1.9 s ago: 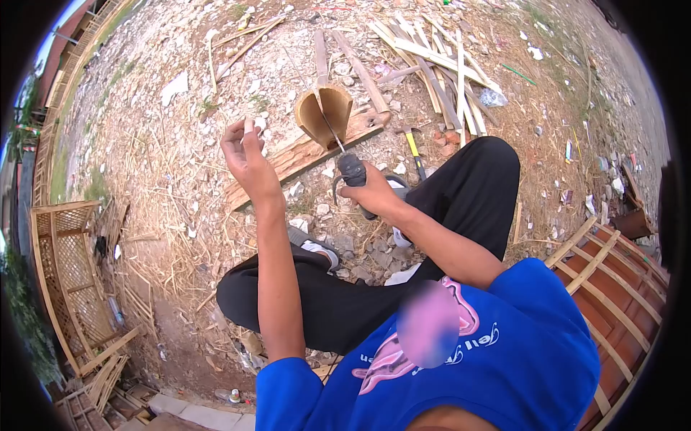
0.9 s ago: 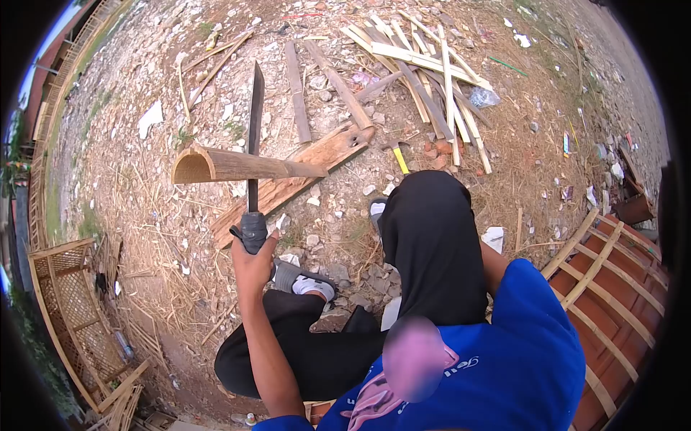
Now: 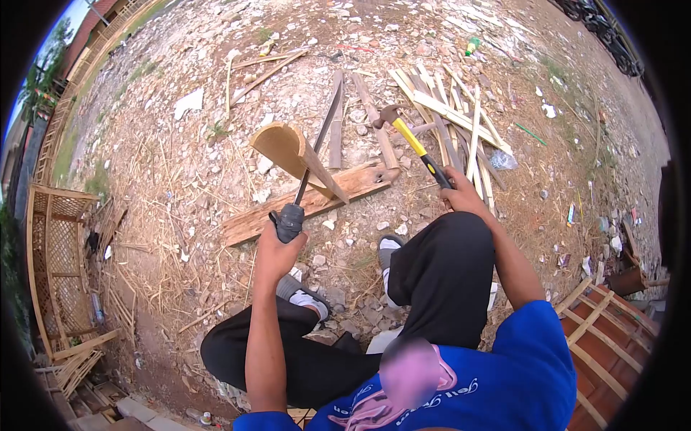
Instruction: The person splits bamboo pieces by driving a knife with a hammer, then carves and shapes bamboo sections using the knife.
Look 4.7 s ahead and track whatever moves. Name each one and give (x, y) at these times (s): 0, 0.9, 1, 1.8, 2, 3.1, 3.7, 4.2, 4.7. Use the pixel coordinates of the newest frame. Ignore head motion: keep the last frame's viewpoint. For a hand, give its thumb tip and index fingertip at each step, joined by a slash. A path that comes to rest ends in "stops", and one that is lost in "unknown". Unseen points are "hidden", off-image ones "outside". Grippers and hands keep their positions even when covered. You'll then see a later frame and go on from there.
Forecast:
machete with black wrapped handle: (306, 178) (304, 183) (302, 178) (303, 171) (294, 169) (307, 174) (307, 169) (313, 173) (317, 174)
claw hammer with yellow and black handle: (411, 140) (416, 73) (370, 151) (497, 22) (379, 144) (388, 135) (449, 37) (376, 124) (424, 49)
curved split bamboo section: (297, 157) (296, 157) (292, 156) (292, 153) (281, 154) (298, 151) (295, 150) (306, 148) (318, 144)
left hand: (304, 234)/(290, 225) (303, 235)/(292, 225) (301, 233)/(291, 225) (302, 229)/(290, 219) (300, 229)/(290, 220) (309, 226)/(297, 214) (306, 223)/(295, 218) (311, 224)/(300, 213) (315, 221)/(304, 206)
right hand: (440, 195)/(440, 179) (398, 151)/(402, 158) (390, 177)/(400, 178) (452, 66)/(428, 93) (397, 181)/(409, 184) (402, 180)/(412, 185) (419, 70)/(417, 102) (388, 182)/(399, 183) (405, 127)/(407, 144)

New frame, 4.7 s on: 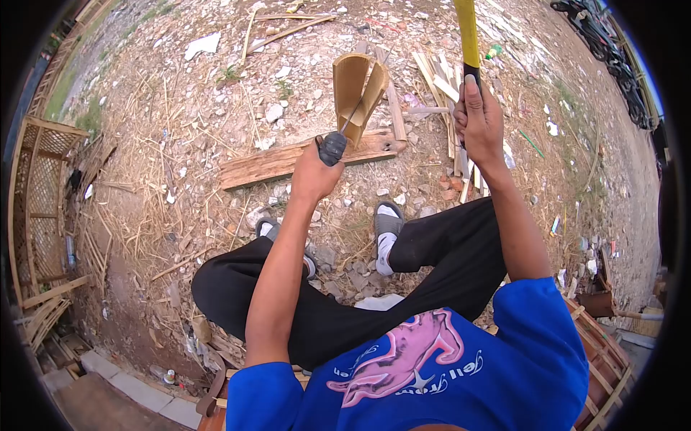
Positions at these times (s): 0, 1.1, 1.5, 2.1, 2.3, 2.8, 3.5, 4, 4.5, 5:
claw hammer with yellow and black handle: (469, 38) (403, 107) (408, 111) (411, 106) (414, 88) (499, 49) (412, 89) (417, 96) (427, 57) (413, 89)
curved split bamboo section: (357, 92) (354, 92) (362, 93) (343, 92) (367, 97) (367, 98) (340, 93) (334, 92) (357, 96) (362, 97)
right hand: (457, 89)/(450, 106) (426, 129)/(432, 135) (421, 135)/(428, 140) (426, 138)/(434, 144) (427, 134)/(433, 143) (468, 101)/(456, 116) (428, 123)/(433, 132) (429, 131)/(435, 137) (437, 100)/(442, 114) (424, 131)/(428, 136)

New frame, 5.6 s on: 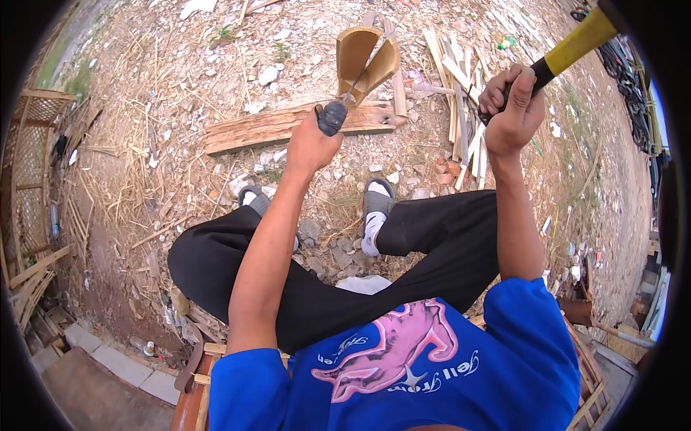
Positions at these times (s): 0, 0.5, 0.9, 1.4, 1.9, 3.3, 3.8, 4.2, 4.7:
machete with black wrapped handle: (350, 91) (348, 88) (345, 87) (355, 88) (356, 93) (356, 93) (340, 88) (347, 102) (381, 110)
claw hammer with yellow and black handle: (572, 47) (439, 59) (561, 56) (418, 74) (494, 63) (416, 98) (422, 150) (418, 169) (418, 169)
curved split bamboo section: (365, 62) (357, 61) (347, 58) (367, 65) (373, 69) (371, 72) (339, 56) (350, 58) (391, 67)
left hand: (337, 134)/(325, 116) (335, 132)/(325, 121) (334, 131)/(322, 120) (340, 133)/(327, 120) (343, 135)/(328, 119) (342, 139)/(329, 122) (337, 137)/(318, 125) (358, 144)/(328, 126) (366, 151)/(353, 121)
right hand: (525, 71)/(505, 90) (437, 105)/(440, 111) (491, 75)/(474, 77) (427, 114)/(433, 121) (457, 100)/(452, 105) (416, 136)/(420, 142) (428, 175)/(433, 171) (389, 164)/(393, 160) (367, 151)/(361, 146)

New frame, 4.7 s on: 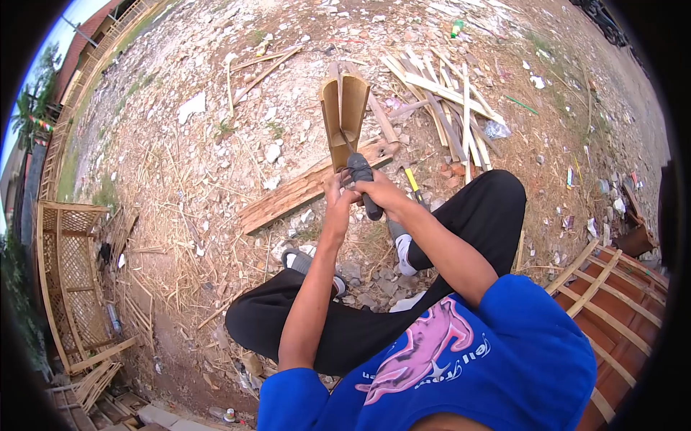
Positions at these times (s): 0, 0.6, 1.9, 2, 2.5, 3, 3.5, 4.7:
machete with black wrapped handle: (352, 151) (343, 182) (329, 185) (329, 183) (346, 188) (340, 190) (351, 161) (339, 143)
curved split bamboo section: (343, 115) (315, 154) (296, 164) (296, 162) (318, 159) (314, 166) (331, 128) (327, 110)
left hand: (352, 187)/(336, 168) (312, 145)/(301, 133) (287, 157)/(278, 142) (289, 156)/(281, 142) (324, 154)/(311, 140) (299, 162)/(293, 130) (167, 213)/(177, 184) (205, 187)/(203, 171)
right hand: (353, 187)/(350, 184) (360, 220)/(361, 203) (354, 215)/(354, 200) (354, 215)/(353, 200) (363, 221)/(361, 207) (355, 221)/(362, 202) (362, 198)/(368, 183) (360, 179)/(361, 171)

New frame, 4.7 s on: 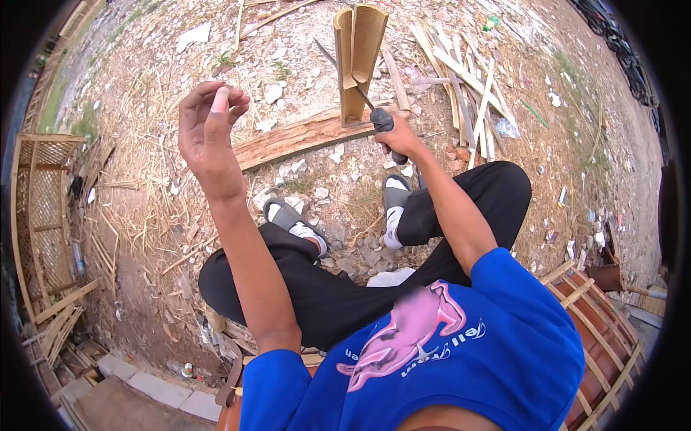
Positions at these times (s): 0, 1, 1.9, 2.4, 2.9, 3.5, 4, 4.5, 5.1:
machete with black wrapped handle: (362, 95) (344, 130) (348, 133) (391, 63) (352, 90) (347, 91) (369, 82) (368, 107) (368, 119)
curved split bamboo section: (357, 57) (321, 109) (314, 101) (408, 21) (347, 56) (333, 57) (394, 34) (370, 51) (373, 53)
left hand: (215, 101)/(215, 81) (304, 97)/(324, 87) (284, 77)/(292, 42) (129, 132)/(141, 110) (133, 126)/(149, 108) (155, 108)/(169, 92) (133, 129)/(148, 111) (123, 135)/(139, 116) (129, 132)/(144, 110)
right hand: (376, 138)/(377, 129) (365, 162)/(362, 147) (354, 168)/(357, 151) (386, 108)/(393, 106) (369, 126)/(373, 124) (355, 127)/(358, 120) (374, 113)/(380, 114) (371, 141)/(375, 136) (377, 146)/(381, 147)

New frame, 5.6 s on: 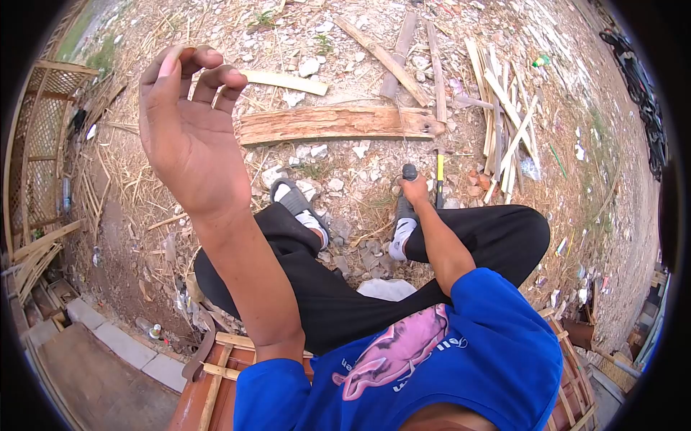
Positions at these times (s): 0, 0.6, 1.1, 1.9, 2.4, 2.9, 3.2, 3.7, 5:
machete with black wrapped handle: (407, 153) (371, 133) (368, 144) (368, 144) (368, 144) (368, 144) (362, 148) (367, 141) (459, 102)
curved split bamboo section: (383, 59) (383, 59) (394, 44) (464, 78) (415, 95) (331, 132) (313, 96) (346, 97) (477, 108)
left hand: (156, 73)/(185, 48) (97, 170)/(110, 142) (140, 169)/(154, 145) (306, 152)/(290, 121) (427, 240)/(447, 201) (337, 91)/(327, 85) (326, 88)/(307, 86) (338, 98)/(323, 92) (427, 103)/(426, 94)
right hand: (400, 181)/(406, 179) (369, 180)/(384, 172) (411, 112)/(426, 101) (455, 105)/(456, 79) (447, 270)/(457, 246) (452, 155)/(457, 141) (359, 203)/(385, 186) (366, 181)/(378, 178) (451, 202)/(465, 167)

